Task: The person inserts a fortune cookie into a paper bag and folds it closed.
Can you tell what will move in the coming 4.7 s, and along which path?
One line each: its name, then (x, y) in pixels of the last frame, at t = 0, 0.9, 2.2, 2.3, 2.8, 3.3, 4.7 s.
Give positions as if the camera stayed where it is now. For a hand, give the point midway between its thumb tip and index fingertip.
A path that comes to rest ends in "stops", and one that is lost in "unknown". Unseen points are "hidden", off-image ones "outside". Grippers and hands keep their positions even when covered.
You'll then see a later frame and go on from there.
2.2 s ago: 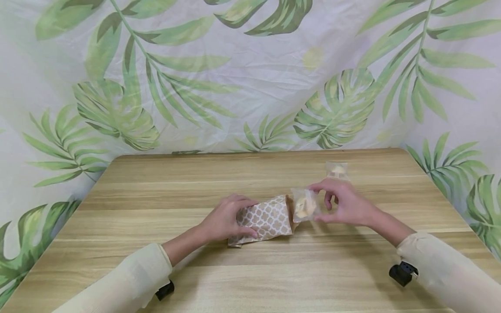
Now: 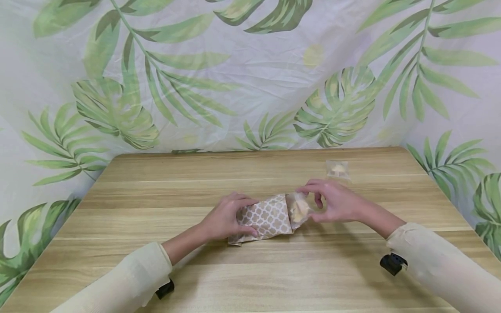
right hand: (293, 203) (291, 203) (287, 206) (285, 208) (281, 209) (285, 207) (283, 213)

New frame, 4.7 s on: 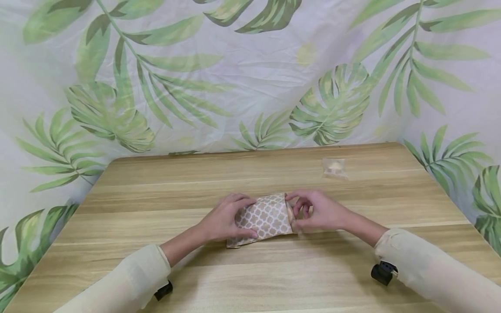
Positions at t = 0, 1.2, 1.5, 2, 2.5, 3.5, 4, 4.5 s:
right hand: (280, 212) (289, 201) (284, 203) (279, 206) (279, 209) (275, 212) stops

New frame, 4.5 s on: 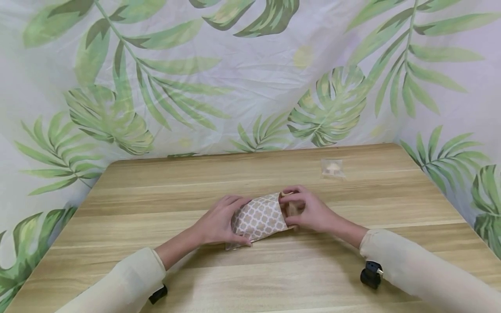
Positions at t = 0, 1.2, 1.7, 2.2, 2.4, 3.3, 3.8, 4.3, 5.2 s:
fortune cookie in clear wrapper: (333, 168) (333, 168) (332, 168) (332, 166) (331, 166) (330, 170) (329, 173) (328, 174) (321, 181)
right hand: (273, 210) (312, 177) (317, 169) (321, 164) (320, 164) (321, 170) (320, 173) (320, 176) (314, 181)

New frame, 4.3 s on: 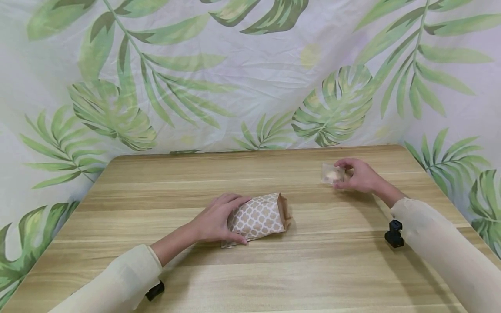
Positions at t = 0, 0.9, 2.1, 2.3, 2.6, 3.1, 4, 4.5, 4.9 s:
fortune cookie in clear wrapper: (332, 175) (325, 182) (314, 192) (312, 194) (307, 198) (300, 207) (293, 207) (289, 211) (287, 211)
right hand: (323, 176) (317, 181) (306, 191) (304, 193) (301, 197) (294, 204) (286, 203) (280, 210) (274, 212)

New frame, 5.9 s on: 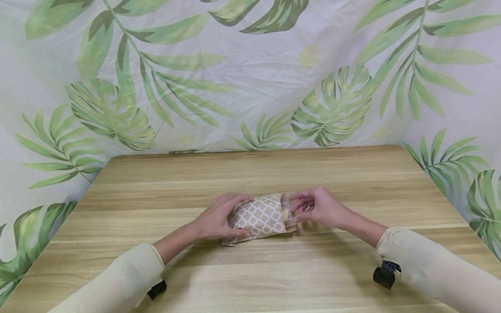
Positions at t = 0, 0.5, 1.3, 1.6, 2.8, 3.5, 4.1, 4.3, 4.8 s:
brown paper bag with white lattice pattern: (257, 218) (257, 218) (256, 218) (255, 217) (262, 222) (267, 222) (269, 220) (269, 215) (270, 203)
left hand: (243, 216) (243, 216) (243, 215) (243, 215) (243, 202) (248, 197) (252, 193) (254, 190) (256, 186)
right hand: (282, 209) (278, 209) (272, 211) (270, 210) (283, 204) (275, 196) (273, 193) (274, 189) (273, 183)

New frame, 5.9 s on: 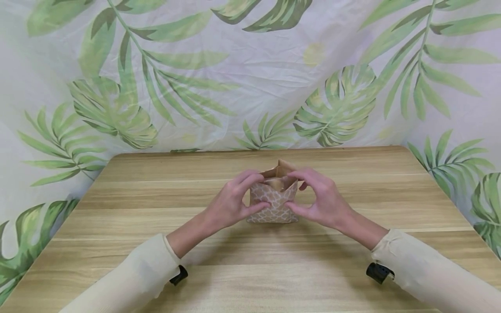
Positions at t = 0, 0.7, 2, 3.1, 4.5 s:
brown paper bag with white lattice pattern: (273, 197) (273, 200) (274, 202) (274, 212) (276, 219)
left hand: (258, 193) (260, 197) (262, 183) (258, 185) (254, 189)
right hand: (278, 190) (274, 194) (273, 179) (274, 180) (282, 189)

